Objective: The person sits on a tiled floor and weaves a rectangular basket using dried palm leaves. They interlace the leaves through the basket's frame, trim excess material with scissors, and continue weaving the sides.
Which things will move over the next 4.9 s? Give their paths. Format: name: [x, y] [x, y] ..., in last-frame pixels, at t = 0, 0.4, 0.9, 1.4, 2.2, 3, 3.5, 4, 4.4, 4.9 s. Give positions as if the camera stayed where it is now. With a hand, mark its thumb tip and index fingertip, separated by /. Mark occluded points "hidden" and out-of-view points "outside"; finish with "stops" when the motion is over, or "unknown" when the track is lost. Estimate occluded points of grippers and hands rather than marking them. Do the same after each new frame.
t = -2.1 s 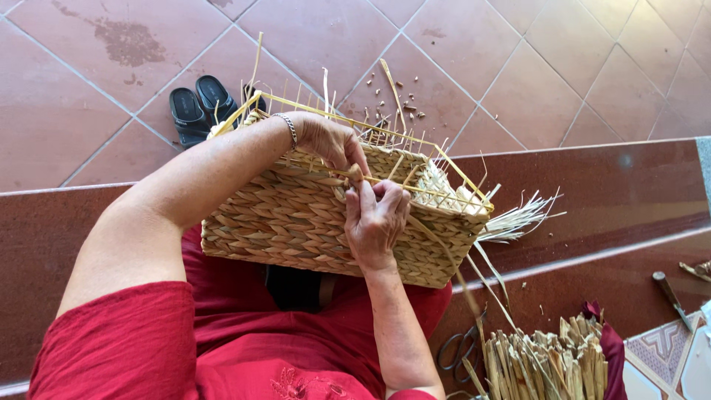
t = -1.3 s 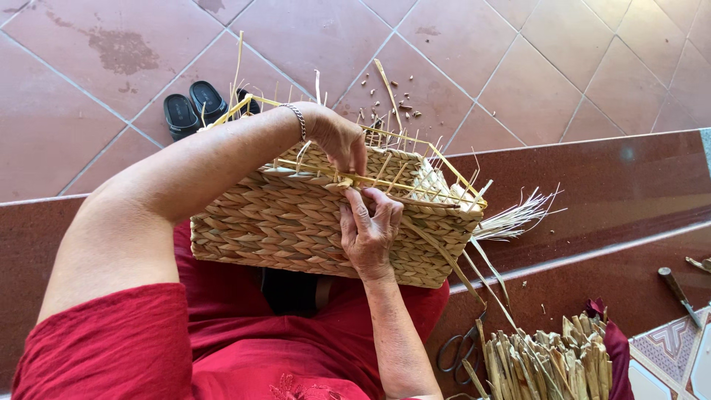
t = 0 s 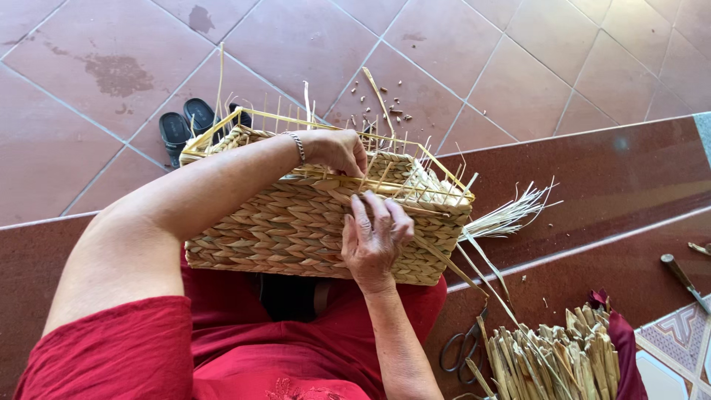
rectangular woven basket: [322, 206] [322, 208] [323, 203] [323, 206] [326, 204] [325, 202] [326, 204] [321, 205] [295, 202] [297, 202]
long dried palm leaf strip: [500, 302] [500, 302] [500, 302] [500, 302] [500, 302] [500, 302] [500, 302] [500, 302] [500, 302] [491, 283]
left hand: [362, 185]/[361, 183] [365, 183]/[370, 183] [357, 174]/[363, 173] [340, 183]/[356, 156] [343, 173]/[364, 147] [336, 169]/[347, 135] [316, 191]/[341, 173] [314, 191]/[335, 178] [324, 173]/[331, 164] [311, 173]/[320, 165]
right hand: [347, 213]/[354, 197] [352, 217]/[358, 203] [373, 199]/[385, 185] [361, 177]/[365, 178] [346, 230]/[349, 225] [355, 182]/[358, 182] [361, 186]/[361, 188] [366, 196]/[362, 199] [395, 217]/[382, 221] [471, 247]/[477, 237]

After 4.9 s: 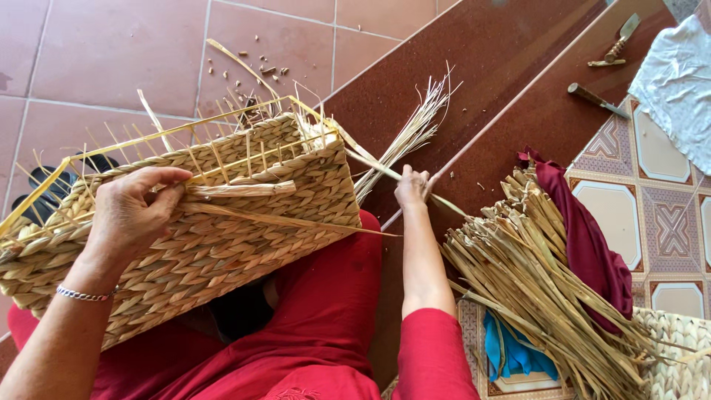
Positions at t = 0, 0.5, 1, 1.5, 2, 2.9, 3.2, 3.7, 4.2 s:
rectangular woven basket: [189, 222] [191, 219] [187, 218] [200, 212] [208, 212] [216, 208] stops
long dried palm leaf strip: [428, 194] [467, 213] [432, 243] [361, 210] [364, 195] [340, 194] [323, 162] [310, 157] [328, 180]
left hand: [180, 187]/[187, 173] [187, 183]/[187, 168] [187, 178]/[188, 154] [242, 223]/[245, 210] [222, 209]/[227, 179] [235, 182]/[242, 151] [233, 198]/[243, 168] [230, 186]/[231, 176] [234, 157]/[220, 129]
right hand: [400, 170]/[401, 157] [484, 253]/[486, 247] [474, 278]/[472, 262] [327, 225]/[315, 198] [286, 189]/[294, 179] [269, 206]/[268, 189] [252, 181]/[255, 172] [261, 162]/[281, 157] [275, 171]/[293, 167]

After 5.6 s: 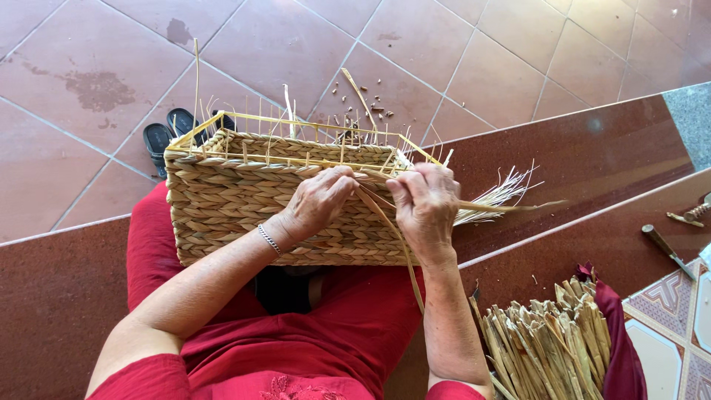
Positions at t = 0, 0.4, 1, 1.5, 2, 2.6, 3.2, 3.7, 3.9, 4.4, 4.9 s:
rectangular woven basket: [306, 197] [305, 198] [303, 198] [299, 198] [299, 199] [299, 196] [295, 198] [309, 201] [311, 201] [293, 187] [280, 194]
long dried palm leaf strip: [455, 203] [427, 204] [428, 206] [409, 205] [415, 212] [406, 207] [410, 219] [407, 214] [406, 212] [381, 216] [379, 220]
left hand: [351, 191]/[353, 184] [341, 202]/[347, 195] [348, 190]/[350, 185] [358, 169]/[369, 157] [360, 197]/[377, 177] [365, 183]/[369, 174] [372, 168]/[368, 157] [327, 170]/[322, 121] [181, 175]/[144, 158] [156, 131]/[166, 136] [151, 167]/[132, 153]
right hand: [386, 181]/[400, 183] [369, 186]/[383, 188] [361, 180]/[374, 183] [374, 204]/[383, 189] [382, 177]/[388, 169] [383, 177]/[397, 175] [412, 192]/[427, 199] [422, 193]/[441, 200] [429, 194]/[447, 202] [417, 199]/[431, 213] [416, 203]/[429, 214]

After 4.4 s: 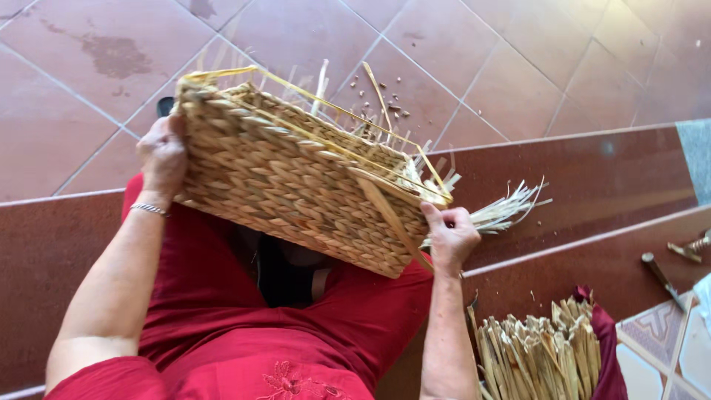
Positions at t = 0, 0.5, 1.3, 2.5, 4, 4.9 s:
rectangular woven basket: [306, 178] [293, 184] stops
long dried palm leaf strip: [389, 217] [387, 221] [399, 213] [409, 222] [409, 216] [446, 213]
left hand: [174, 107]/[183, 112] [166, 143]/[148, 126] [367, 170]/[385, 144] [357, 190]/[389, 167] [369, 189]/[376, 183] [371, 177]/[383, 166]
right hand: [427, 204]/[439, 219] [426, 208]/[438, 220] [378, 217]/[391, 208] [383, 211]/[381, 204] [388, 184]/[393, 182] [379, 214]/[401, 208]

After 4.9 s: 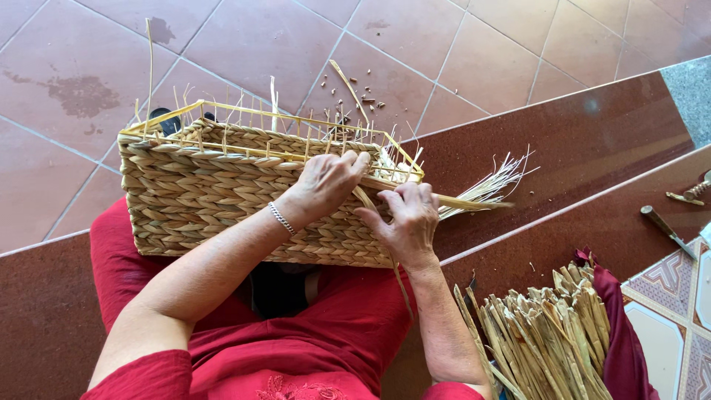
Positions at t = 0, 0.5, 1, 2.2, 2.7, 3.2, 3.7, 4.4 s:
rectangular woven basket: [267, 191] [266, 190] [262, 190] [282, 197] [268, 189] [261, 192] stops
long dried palm leaf strip: [428, 199] [421, 199] [426, 213] [377, 211] [389, 214] [413, 220] [412, 223] [412, 208]
dried palm leaf strip: hidden hidden hidden [533, 341] [496, 318] [455, 229] [465, 209] [454, 215]
left hand: [349, 175]/[359, 162] [353, 187]/[374, 173] [367, 183]/[368, 169] [341, 172]/[340, 165] [349, 166]/[346, 164] [345, 185]/[352, 179] [350, 199]/[352, 193] [358, 169]/[363, 169]
right hand: [360, 211]/[382, 201] [378, 193]/[383, 193] [380, 176]/[388, 178] [490, 273]/[491, 275] [459, 278]/[462, 273] [386, 190]/[395, 192] [364, 181]/[377, 184] [380, 203]/[386, 192]

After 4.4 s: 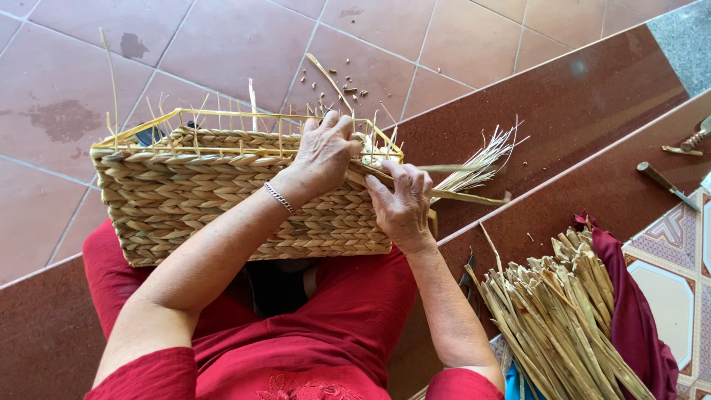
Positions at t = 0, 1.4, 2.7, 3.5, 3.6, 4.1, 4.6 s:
long dried palm leaf strip: [400, 191] [390, 198] [393, 190] [412, 179] [419, 177] [395, 188] [406, 191]
dried palm leaf strip: [439, 192] [424, 194] [410, 194] [430, 176] [443, 172] [412, 193] [430, 198]
left hand: [341, 158]/[346, 158] [349, 177]/[363, 164] [362, 170]/[379, 158] [363, 177]/[369, 167] [359, 181]/[364, 173] [371, 156]/[374, 138] [374, 158]/[379, 153]
right hand: [367, 190]/[371, 178] [371, 168]/[391, 172] [394, 196]/[399, 192] [385, 166]/[399, 159] [379, 163]/[397, 162] [389, 176]/[396, 180] [392, 200]/[405, 185]

